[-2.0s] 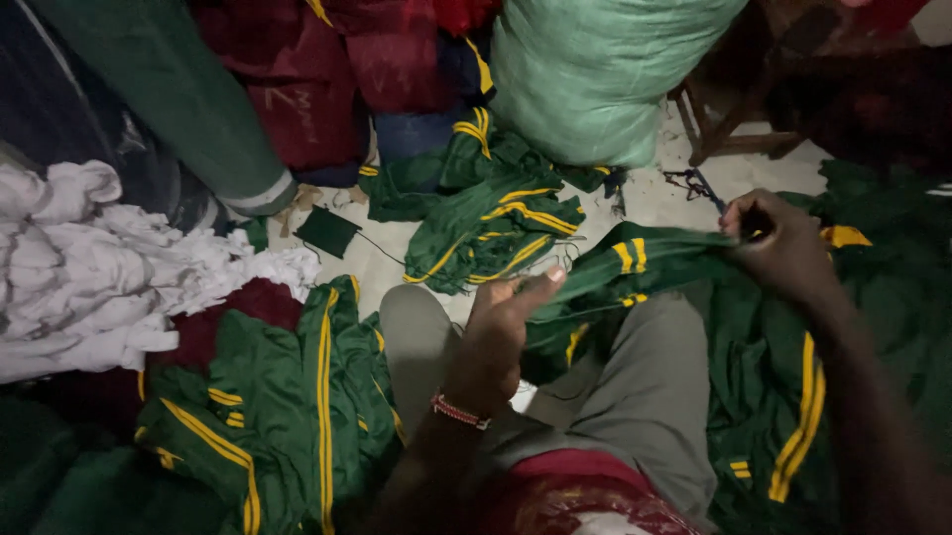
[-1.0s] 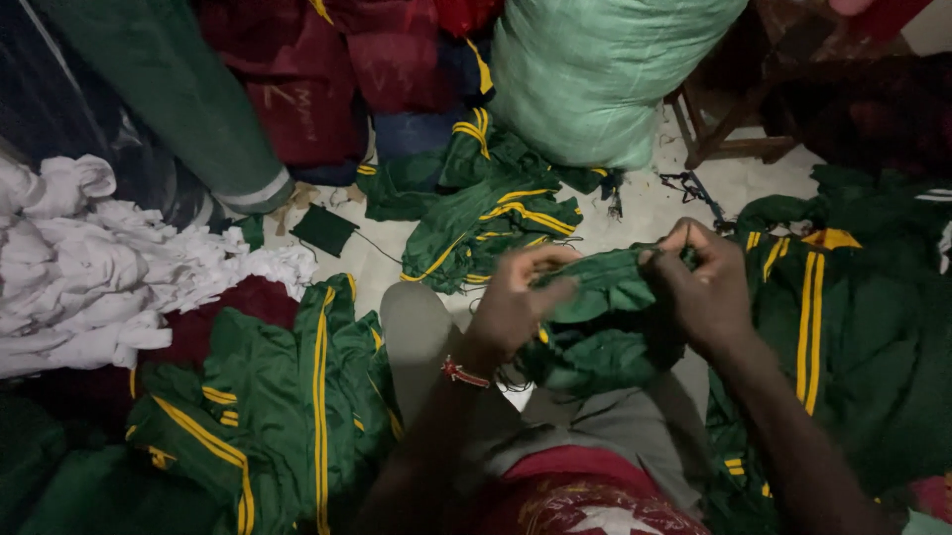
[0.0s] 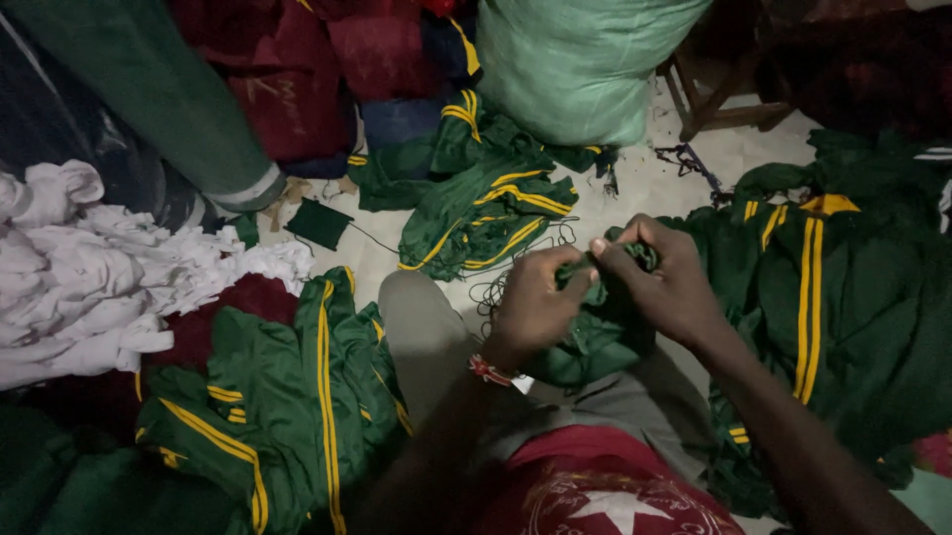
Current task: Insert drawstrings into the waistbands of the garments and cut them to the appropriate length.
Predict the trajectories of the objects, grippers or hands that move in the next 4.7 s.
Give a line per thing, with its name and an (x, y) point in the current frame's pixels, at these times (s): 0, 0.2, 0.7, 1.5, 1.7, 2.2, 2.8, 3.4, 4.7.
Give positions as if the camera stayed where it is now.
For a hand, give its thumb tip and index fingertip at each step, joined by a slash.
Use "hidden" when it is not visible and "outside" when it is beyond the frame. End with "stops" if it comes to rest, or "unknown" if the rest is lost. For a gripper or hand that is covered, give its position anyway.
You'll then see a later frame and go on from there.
green shorts with yellow stripes: (598, 324) (613, 325) (592, 285) (577, 310) (582, 309) (598, 308) (625, 299) (638, 309) (593, 254)
left hand: (595, 268)/(595, 277) (621, 270)/(615, 291) (536, 240)/(518, 237) (580, 275)/(570, 311) (541, 261)/(536, 249) (577, 255)/(573, 244) (593, 263)/(605, 235) (625, 271)/(631, 276) (583, 238)/(579, 273)
right hand: (598, 242)/(613, 263) (643, 222)/(611, 257) (693, 242)/(688, 246) (590, 270)/(589, 242) (623, 239)/(651, 253) (612, 248)/(623, 242) (629, 243)/(637, 229) (637, 239)/(647, 245) (635, 255)/(612, 175)

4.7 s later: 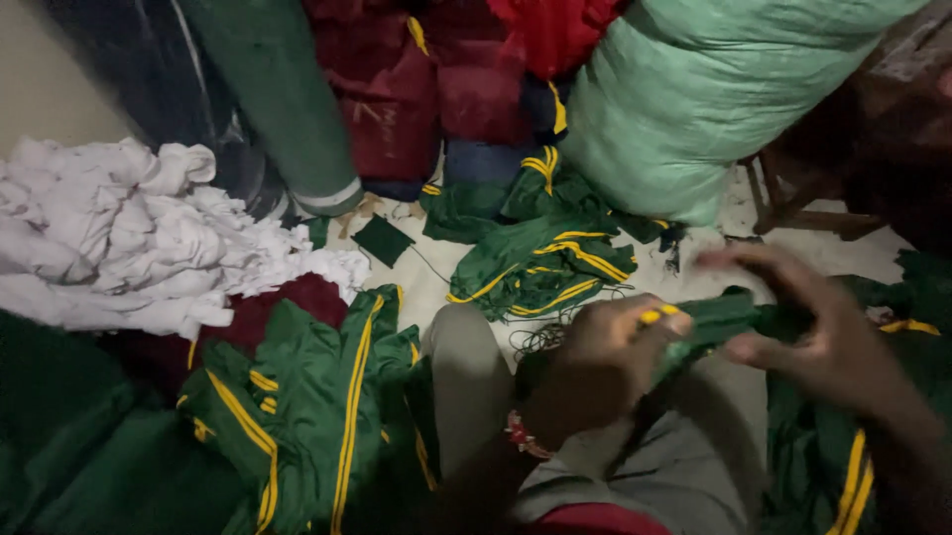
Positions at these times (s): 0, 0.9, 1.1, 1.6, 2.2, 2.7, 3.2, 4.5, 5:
green shorts with yellow stripes: (687, 334) (669, 379) (668, 382) (675, 389) (666, 361) (594, 372) (693, 379) (685, 356) (653, 327)
left hand: (681, 318)/(667, 350) (658, 331)/(659, 325) (661, 325)/(662, 311) (673, 335)/(674, 334) (637, 316)/(635, 279) (655, 304)/(688, 357) (743, 398)/(764, 343) (693, 333)/(689, 333) (734, 370)/(724, 334)
right hand: (726, 344)/(711, 261) (704, 301)/(704, 307) (656, 327)/(659, 310) (717, 327)/(726, 340) (721, 327)/(707, 345) (714, 328)/(667, 317) (761, 341)/(727, 351) (772, 304)/(742, 284) (693, 332)/(688, 329)

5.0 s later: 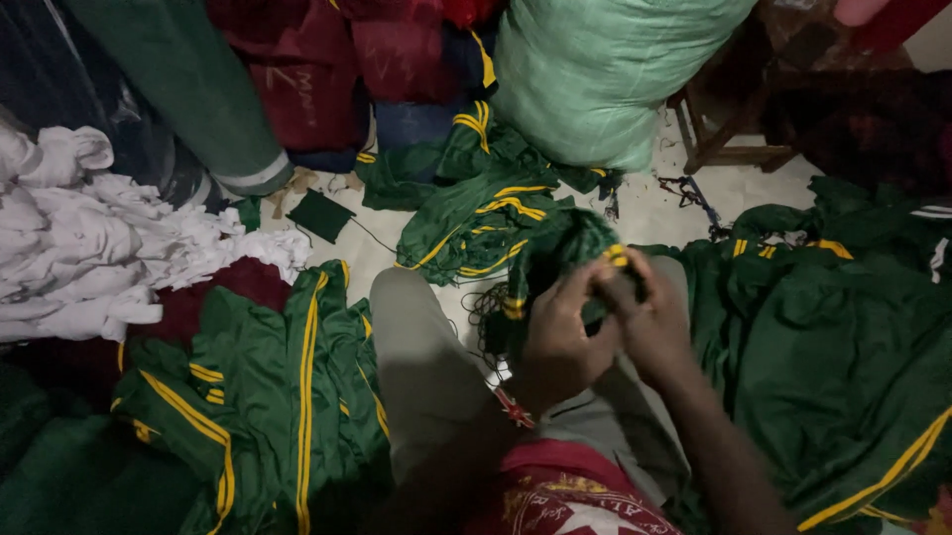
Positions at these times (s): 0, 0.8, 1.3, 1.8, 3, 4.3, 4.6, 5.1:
green shorts with yellow stripes: (562, 267) (581, 340) (585, 354) (586, 367) (591, 337) (579, 297) (574, 312) (581, 315)
dark green drawstring cord: (488, 315) (488, 315) (488, 315) (488, 315) (488, 315) (488, 315) (488, 315) (570, 258)
left hand: (632, 298)/(622, 265) (592, 273)/(596, 287) (603, 292)/(601, 305) (621, 294)/(613, 305) (564, 253)/(563, 241) (595, 310)/(595, 228) (540, 307)/(566, 274) (539, 302)/(523, 312)
right hand: (600, 267)/(599, 266) (597, 288)/(613, 280) (626, 277)/(651, 304) (624, 286)/(642, 314) (606, 283)/(608, 303) (617, 250)/(584, 267) (642, 231)/(603, 241) (739, 184)/(729, 214)

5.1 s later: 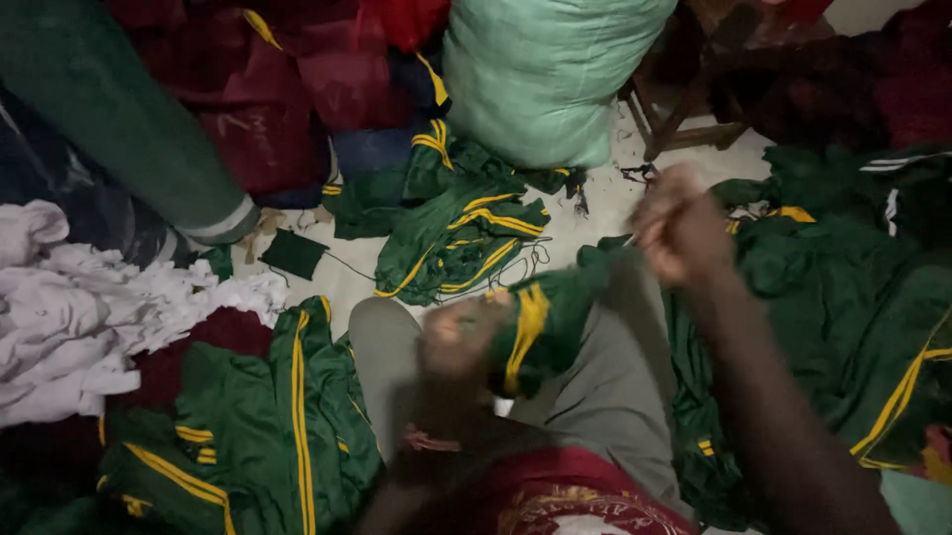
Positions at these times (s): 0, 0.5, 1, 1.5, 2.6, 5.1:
green shorts with yellow stripes: (543, 320) (423, 312) (559, 293) (573, 300) (482, 265) hidden
dark green drawstring cord: (528, 265) (489, 314) (405, 354) (455, 334) (513, 336) (513, 336)
left hand: (498, 314)/(484, 326) (343, 277)/(353, 280) (479, 291)/(512, 271) (477, 248)/(492, 248) (375, 214)/(388, 149) unknown
right hand: (674, 171)/(668, 201) (838, 175)/(842, 191) (576, 277)/(614, 259) (622, 281)/(636, 249) (569, 281)/(595, 295) unknown

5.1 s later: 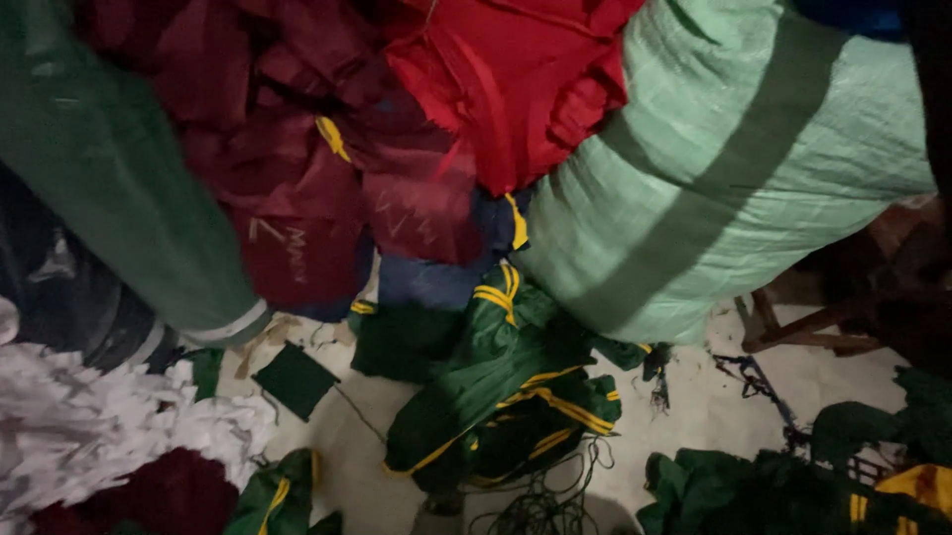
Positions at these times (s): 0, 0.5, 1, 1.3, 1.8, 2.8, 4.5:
dark green drawstring cord: (543, 502) (543, 502) outside outside outside hidden outside

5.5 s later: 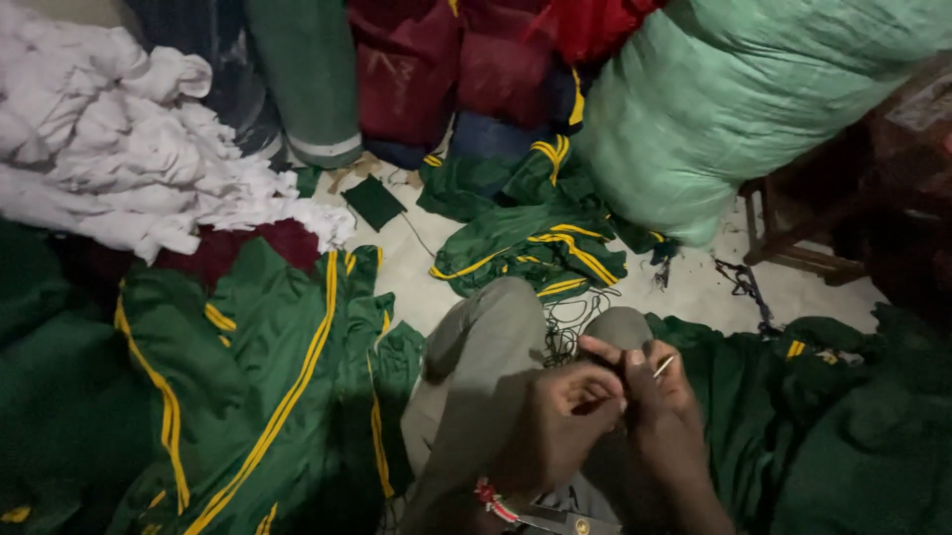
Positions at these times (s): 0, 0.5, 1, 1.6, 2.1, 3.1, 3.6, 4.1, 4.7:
metal threading needle: (663, 366) (603, 366) (624, 366) (617, 380) (645, 344) (621, 413) hidden hidden hidden
dark green drawstring cord: (568, 327) (608, 391) (647, 366) (648, 370) (652, 363) (644, 359) (652, 329) (634, 324) (559, 286)
left hand: (622, 401)/(623, 398) (594, 344)/(598, 341) (636, 325)/(632, 320) (648, 335)/(650, 334) (657, 338)/(654, 341) (654, 364)/(642, 335) (619, 334)/(628, 331) (627, 315)/(626, 314) (533, 222)/(536, 212)
right hand: (632, 352)/(644, 375) (653, 354)/(661, 326) (665, 309)/(662, 303) (657, 317)/(649, 316) (661, 329)/(657, 324) (651, 347)/(645, 351) (805, 320)/(815, 321) (668, 307)/(654, 284) (588, 310)/(590, 346)

